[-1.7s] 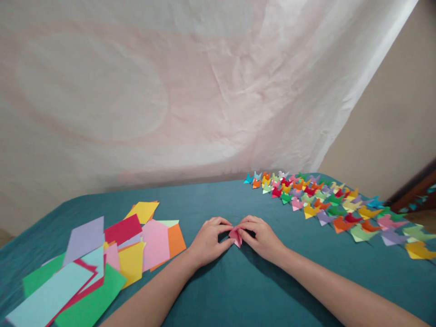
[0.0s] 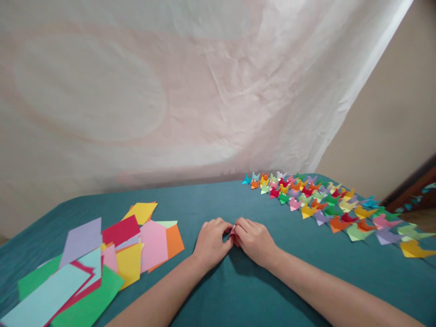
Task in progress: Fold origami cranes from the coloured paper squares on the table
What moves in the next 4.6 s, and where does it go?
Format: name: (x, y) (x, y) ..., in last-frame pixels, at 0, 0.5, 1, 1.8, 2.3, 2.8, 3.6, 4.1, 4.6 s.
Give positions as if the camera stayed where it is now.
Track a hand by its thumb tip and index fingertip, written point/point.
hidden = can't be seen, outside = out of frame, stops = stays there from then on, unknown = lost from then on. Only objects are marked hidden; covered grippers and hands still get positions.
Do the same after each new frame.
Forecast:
right hand: (237, 232)/(237, 236) (237, 229)/(237, 233) (238, 228)/(237, 232) (239, 228)/(237, 232) (239, 229)/(238, 233) (244, 231)/(237, 225) (243, 230)/(238, 230) stops

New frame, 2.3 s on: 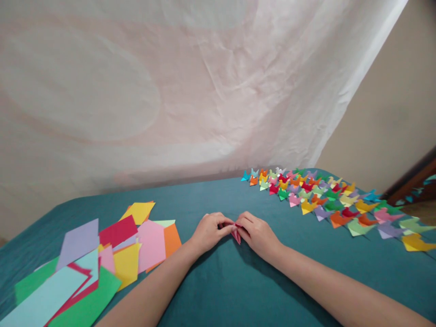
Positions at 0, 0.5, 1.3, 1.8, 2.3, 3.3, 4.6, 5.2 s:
left hand: (235, 228)/(236, 227) (235, 228)/(236, 228) (235, 230)/(237, 226) (235, 229)/(237, 226) (235, 228)/(238, 229) (231, 228)/(236, 228) (229, 229)/(227, 230) (228, 227)/(228, 229)

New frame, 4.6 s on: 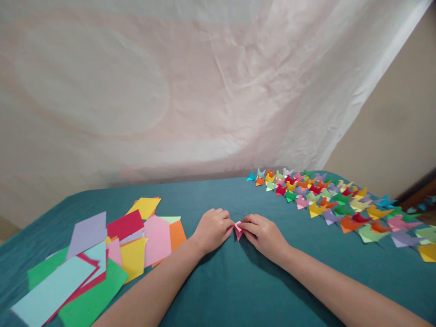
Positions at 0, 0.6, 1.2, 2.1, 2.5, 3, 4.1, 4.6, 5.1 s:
right hand: (244, 230)/(237, 229) (244, 229)/(237, 229) (245, 226)/(238, 226) (245, 226)/(237, 226) (246, 229)/(238, 221) (243, 230)/(238, 227) (249, 231)/(236, 230) (246, 232)/(238, 233) (248, 231)/(239, 235)

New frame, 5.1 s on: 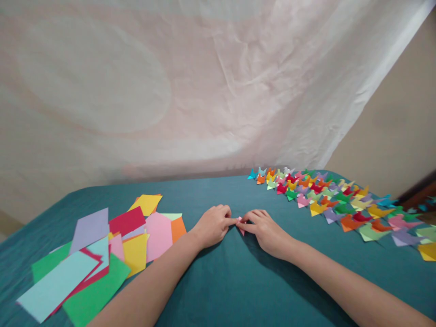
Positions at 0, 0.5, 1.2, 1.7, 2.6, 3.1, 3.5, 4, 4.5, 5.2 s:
left hand: (229, 224)/(240, 223) (231, 223)/(240, 223) (233, 224)/(241, 222) (233, 225)/(239, 223) (229, 239)/(242, 235) (231, 240)/(246, 235) (233, 243)/(244, 239) (231, 246)/(246, 238) stops
right hand: (249, 229)/(239, 232) (258, 236)/(238, 229) (271, 243)/(240, 238) (274, 242)/(241, 241) (269, 242)/(241, 240) (271, 241)/(241, 243) (264, 223)/(246, 225) (258, 222)/(246, 225) stops

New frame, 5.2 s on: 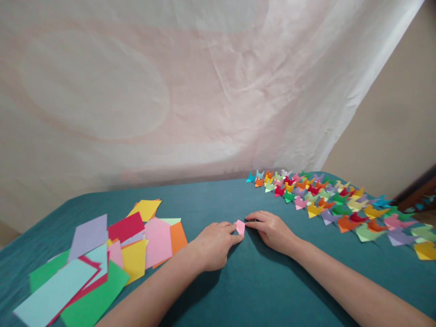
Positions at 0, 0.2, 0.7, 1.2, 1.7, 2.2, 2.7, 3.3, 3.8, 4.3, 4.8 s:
right hand: (257, 224)/(244, 227) (257, 225)/(244, 226) (253, 230)/(238, 227) (251, 232)/(237, 231) (251, 234)/(238, 233) (255, 239)/(239, 236) (262, 244)/(240, 240) (255, 234)/(239, 226) (248, 232)/(241, 229) (246, 231)/(242, 232) (245, 223)/(244, 227)

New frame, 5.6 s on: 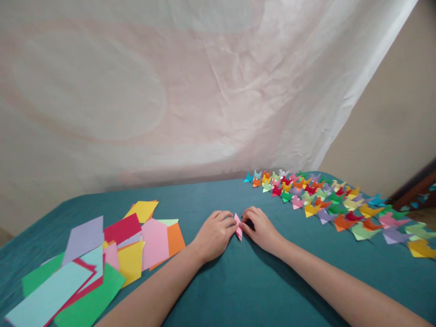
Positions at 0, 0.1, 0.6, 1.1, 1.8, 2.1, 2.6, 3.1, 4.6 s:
left hand: (236, 233)/(241, 230) (236, 234)/(241, 231) (235, 235)/(240, 230) (231, 237)/(239, 231) (233, 241)/(240, 238) (233, 245)/(243, 239) (230, 252)/(244, 244) (233, 255)/(244, 245) (228, 257)/(244, 244)
right hand: (242, 224)/(244, 225) (242, 224)/(243, 224) (243, 232)/(236, 231) (245, 234)/(236, 231) (247, 235)/(237, 232) (248, 235)/(236, 232) (243, 236)/(236, 231) (244, 234)/(234, 229) (247, 232)/(237, 232)

